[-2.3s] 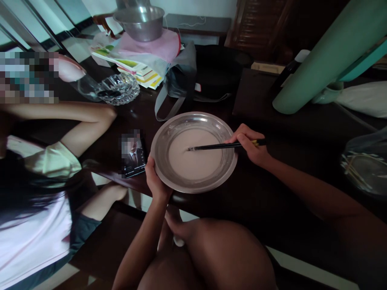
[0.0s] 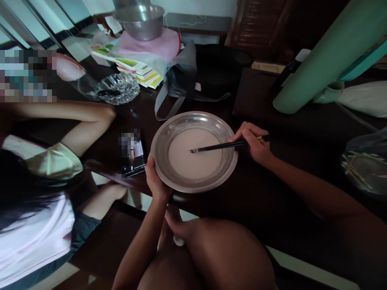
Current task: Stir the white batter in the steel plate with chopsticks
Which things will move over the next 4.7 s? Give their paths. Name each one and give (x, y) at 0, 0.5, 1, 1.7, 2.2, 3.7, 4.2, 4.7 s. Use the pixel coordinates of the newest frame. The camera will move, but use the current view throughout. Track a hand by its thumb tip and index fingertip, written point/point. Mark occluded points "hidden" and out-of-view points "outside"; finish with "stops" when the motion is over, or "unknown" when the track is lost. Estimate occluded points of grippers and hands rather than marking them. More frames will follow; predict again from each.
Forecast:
pair of black chopsticks: (230, 145) (225, 152) (231, 147) (226, 152) (230, 143) (227, 144) (225, 151) (231, 145)

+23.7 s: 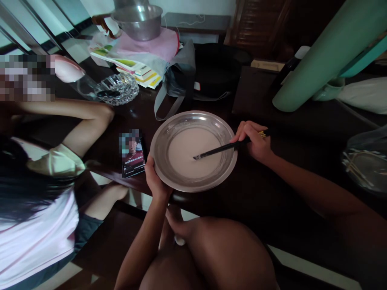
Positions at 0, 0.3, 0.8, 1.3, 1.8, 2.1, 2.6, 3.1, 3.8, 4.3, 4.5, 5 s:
pair of black chopsticks: (232, 145) (232, 144) (227, 144) (229, 148) (229, 141) (228, 142) (226, 150) (229, 142) (230, 147) (227, 143) (226, 151) (230, 144)
right hand: (244, 125)/(238, 142) (244, 125)/(238, 143) (239, 128)/(234, 143) (241, 129)/(235, 145) (242, 127)/(236, 142) (240, 127)/(235, 143) (238, 131)/(233, 146) (240, 128)/(235, 143) (240, 129)/(236, 145) (236, 132)/(232, 145) (237, 132)/(234, 148) (240, 130)/(235, 145)

